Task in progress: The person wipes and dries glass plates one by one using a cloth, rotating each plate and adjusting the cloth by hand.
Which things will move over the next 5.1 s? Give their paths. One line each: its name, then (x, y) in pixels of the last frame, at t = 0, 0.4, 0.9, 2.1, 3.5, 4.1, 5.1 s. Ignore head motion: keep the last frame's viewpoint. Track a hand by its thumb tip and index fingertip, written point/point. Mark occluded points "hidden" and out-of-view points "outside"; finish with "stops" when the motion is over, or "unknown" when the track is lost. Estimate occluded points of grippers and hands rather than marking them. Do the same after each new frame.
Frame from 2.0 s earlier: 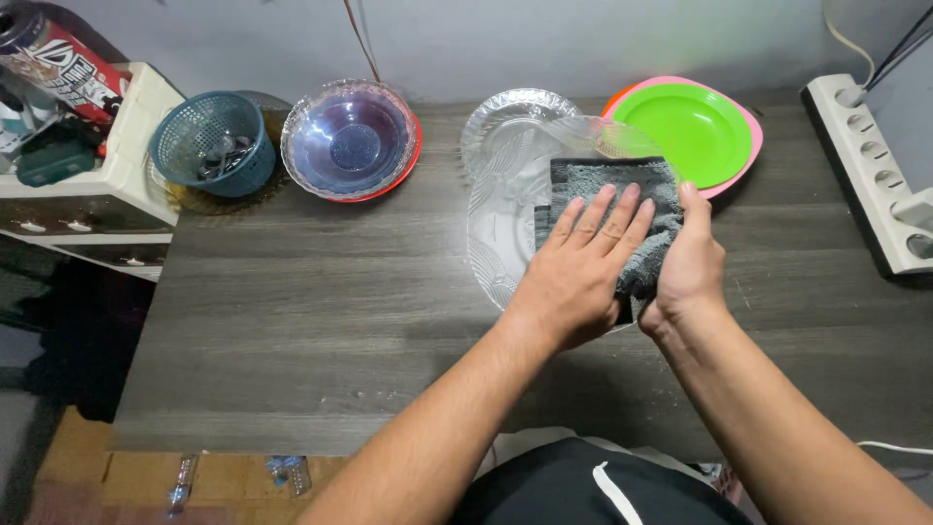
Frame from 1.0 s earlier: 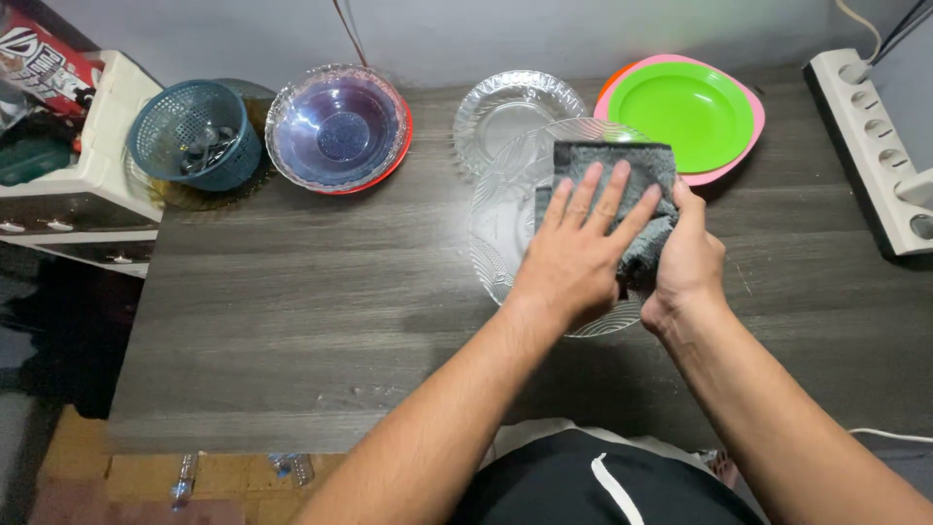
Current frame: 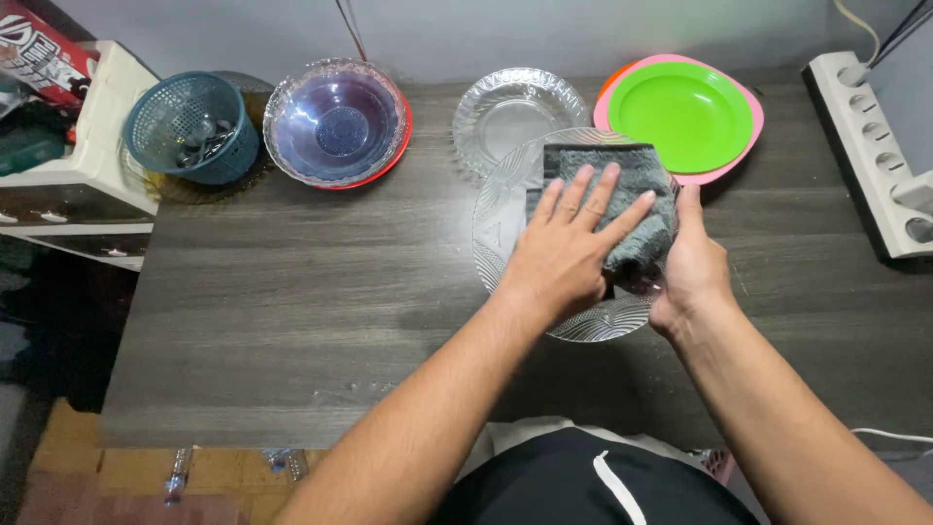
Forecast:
grey cloth: (606, 207) (559, 221) (593, 207) (542, 216) (613, 244) (587, 254) (552, 222)
clear glass plate with etched leaf pattern: (577, 233) (612, 222) (575, 240) (588, 232) (589, 217) (608, 220) (586, 235)
left hand: (593, 269)/(648, 193) (563, 291)/(571, 217) (585, 271)/(626, 195) (559, 276)/(547, 204) (597, 309)/(645, 232) (582, 314)/(603, 241) (557, 281)/(564, 205)
right hand: (702, 187)/(644, 197) (740, 186)/(674, 199) (688, 194)/(637, 208) (688, 185)/(637, 205) (711, 192)/(648, 194) (732, 188)/(670, 194) (700, 198)/(640, 208)

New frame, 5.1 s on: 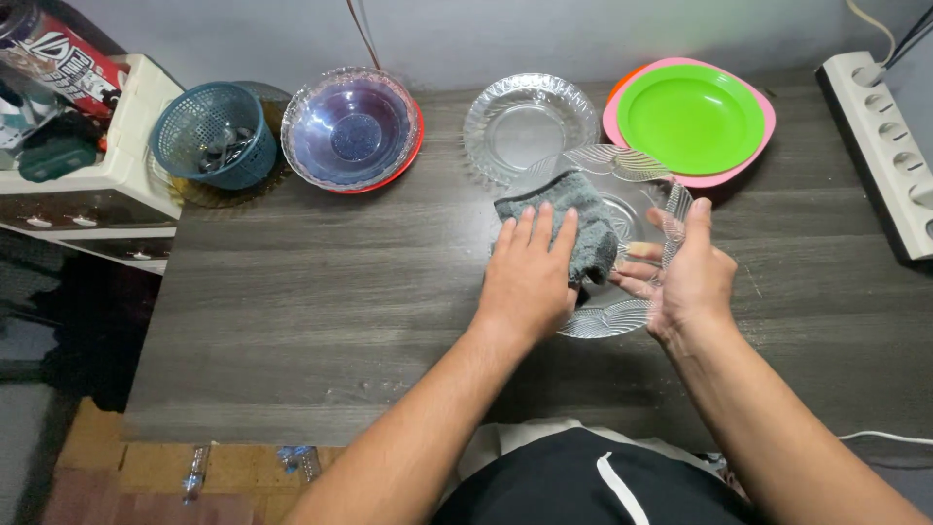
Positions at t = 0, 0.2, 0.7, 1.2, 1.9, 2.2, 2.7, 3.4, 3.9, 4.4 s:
grey cloth: (561, 227) (598, 268) (618, 291) (597, 195) (592, 254) (594, 213) (578, 253) (534, 215) (505, 197) (482, 180)
clear glass plate with etched leaf pattern: (595, 241) (613, 227) (606, 227) (567, 241) (610, 214) (578, 244) (610, 224) (568, 260) (546, 152) (522, 141)
left hand: (566, 286)/(573, 211) (607, 326)/(611, 255) (596, 329)/(633, 279) (581, 224)/(623, 168) (595, 303)/(626, 244) (599, 255)/(639, 189) (593, 303)/(591, 233) (510, 234)/(508, 169) (498, 197)/(490, 196) (477, 181)/(469, 176)
right hand: (707, 203)/(648, 214) (735, 192)/(675, 201) (729, 200)/(667, 206) (688, 200)/(630, 208) (731, 187)/(669, 194) (699, 196)/(640, 216) (727, 177)/(666, 196) (651, 187)/(610, 217) (632, 133)/(599, 145) (592, 149)/(595, 139)

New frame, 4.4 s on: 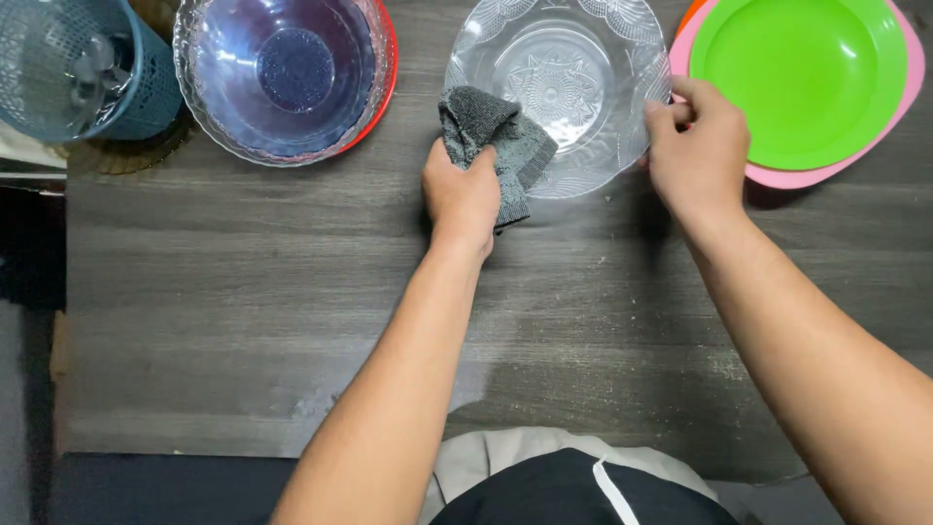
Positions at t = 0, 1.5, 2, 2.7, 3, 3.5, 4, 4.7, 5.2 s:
grey cloth: (496, 146) (492, 154) (512, 207) (547, 311) (502, 308) (281, 282) (210, 227) (180, 196) (145, 136)
clear glass plate with etched leaf pattern: (557, 85) (523, 67) stops
clear glass plate with fluted rim: (281, 61) (281, 61) (281, 61) (281, 61) (281, 61) (281, 61) (292, 48) (328, 56) (392, 172)
left hand: (490, 149)/(477, 136) (483, 146)/(471, 144) (467, 185)/(517, 177) (540, 311)/(563, 292) (485, 324)/(505, 297) (262, 301)/(274, 269) (188, 244)/(205, 215) (161, 214)/(170, 183) (203, 236)/(158, 147)
right hand: (660, 106)/(665, 86) (684, 155)/(711, 139) (642, 175)/(638, 154) (556, 243)/(544, 253) (526, 238)/(516, 256) (377, 130)/(407, 121) (329, 104)/(386, 16) (375, 56)/(407, 27) (491, 145)/(469, 141)

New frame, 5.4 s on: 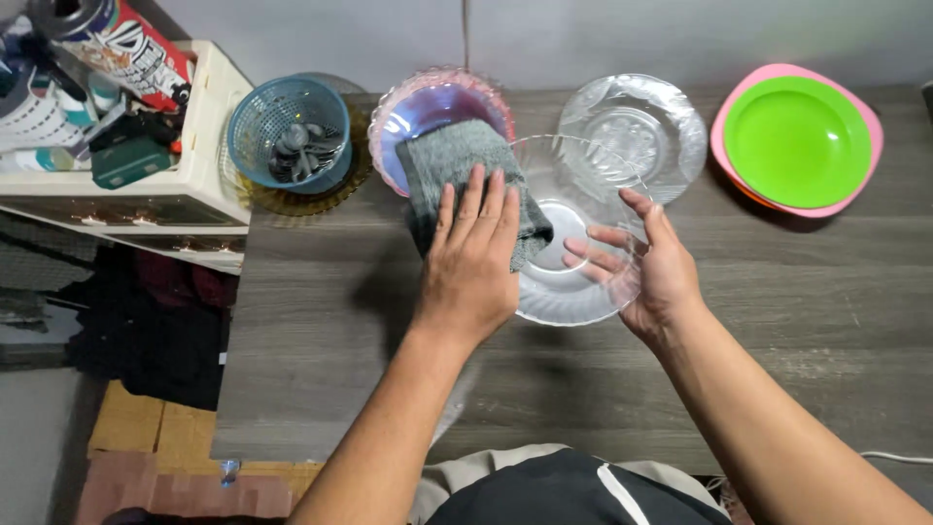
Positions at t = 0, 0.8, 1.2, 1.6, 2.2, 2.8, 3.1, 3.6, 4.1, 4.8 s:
grey cloth: (469, 190) (709, 242) (751, 140) (693, 228) (728, 142) (706, 254) (676, 213) (592, 251) (625, 280) (613, 203)
clear glass plate with fluted rim: (563, 230) (701, 221) (709, 209) (792, 187) (683, 210) (747, 194) (648, 253) (664, 274) (666, 265) (653, 272)
left hand: (498, 249)/(504, 188) (786, 314)/(784, 249) (780, 240)/(831, 135) (733, 301)/(731, 230) (778, 219)/(822, 134) (722, 341)/(799, 270) (694, 282)/(785, 220) (637, 320)/(641, 248) (669, 353)/(684, 282) (649, 267)/(677, 186)
right hand: (659, 199)/(624, 193) (836, 199)/(778, 183) (883, 192)/(806, 179) outside/(875, 143) (860, 191)/(793, 181) (931, 167)/(841, 156) (817, 208)/(752, 199) (796, 235)/(731, 232) (803, 231)/(744, 227) (790, 235)/(726, 232)

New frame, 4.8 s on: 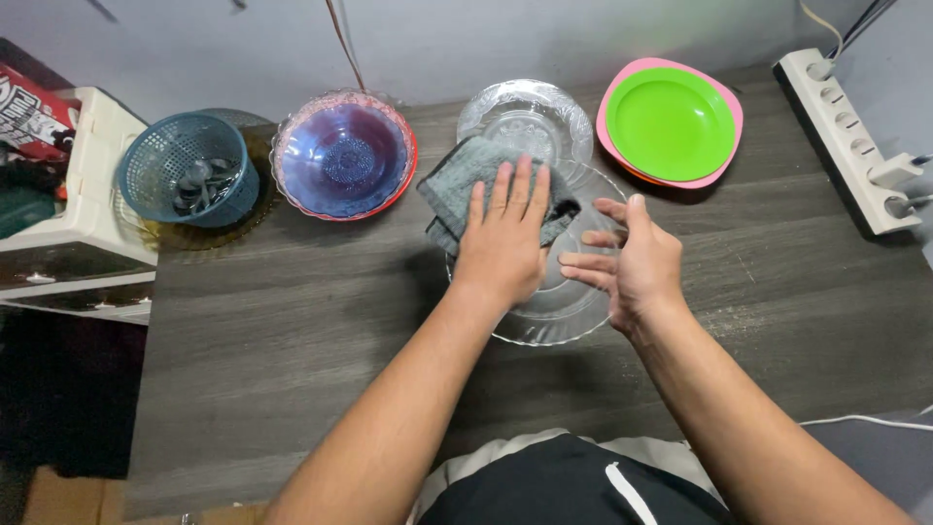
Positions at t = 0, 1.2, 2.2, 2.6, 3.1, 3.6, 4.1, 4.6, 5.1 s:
grey cloth: (493, 195) (500, 210) (565, 219) (512, 192) (600, 239) (529, 200) (576, 278) (615, 205) (562, 186)
clear glass plate with fluted rim: (541, 252) (553, 231) (541, 240) (549, 237) (569, 215) (561, 233) (578, 204) (565, 211) (538, 243)
left hand: (540, 250)/(541, 170) (545, 264)/(535, 194) (560, 296)/(607, 225) (510, 225)/(534, 169) (589, 290)/(623, 209) (528, 223)/(550, 170) (571, 319)/(586, 253) (621, 259)/(657, 185) (593, 232)/(602, 161)
right hand: (641, 197)/(599, 207) (665, 171)/(616, 181) (652, 176)/(608, 183) (658, 169)/(613, 180) (675, 158)/(631, 168) (666, 173)/(625, 181) (631, 196)/(640, 171) (727, 167)/(645, 167) (619, 180)/(593, 196)

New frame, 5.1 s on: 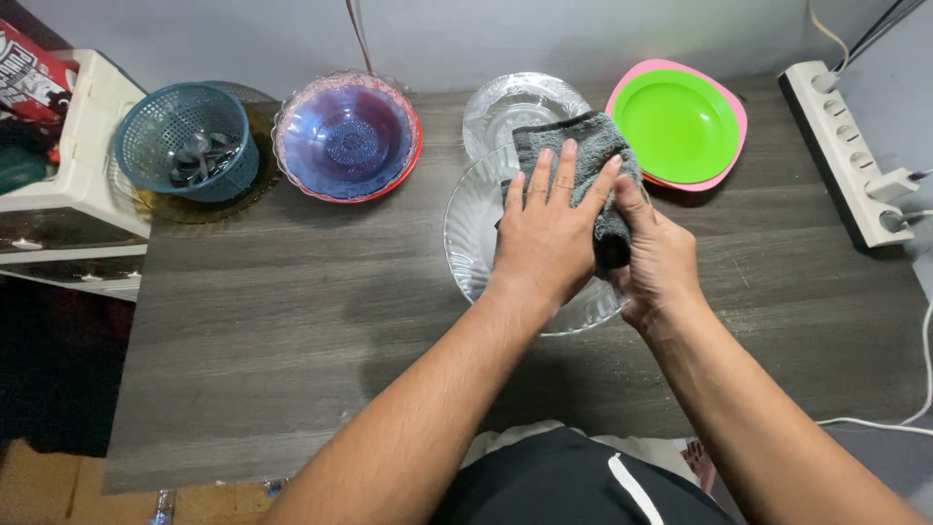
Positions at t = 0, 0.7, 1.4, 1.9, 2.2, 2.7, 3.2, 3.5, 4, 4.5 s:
grey cloth: (574, 181) (524, 242) (614, 275) (620, 201) (580, 173) (569, 225) (565, 137) (522, 176) (587, 199) (530, 194)
clear glass plate with fluted rim: (545, 236) (574, 237) (582, 221) (568, 219) (558, 231) (583, 205) (534, 209) (555, 211) (540, 222) (558, 222)
left hand: (601, 229)/(616, 159) (533, 275)/(534, 217) (602, 315)/(625, 246) (624, 251)/(660, 186) (579, 211)/(610, 150) (564, 276)/(577, 215) (542, 185)/(587, 113) (506, 234)/(527, 162) (580, 258)/(608, 182) (526, 237)/(541, 168)
right hand: (633, 179)/(604, 194) (647, 189)/(626, 198) (640, 207)/(640, 188) (735, 170)/(646, 173) (704, 180)/(617, 188) (695, 159)/(639, 177) (656, 151)/(598, 165) (675, 147)/(616, 171) (656, 157)/(607, 180) (669, 169)/(614, 188)

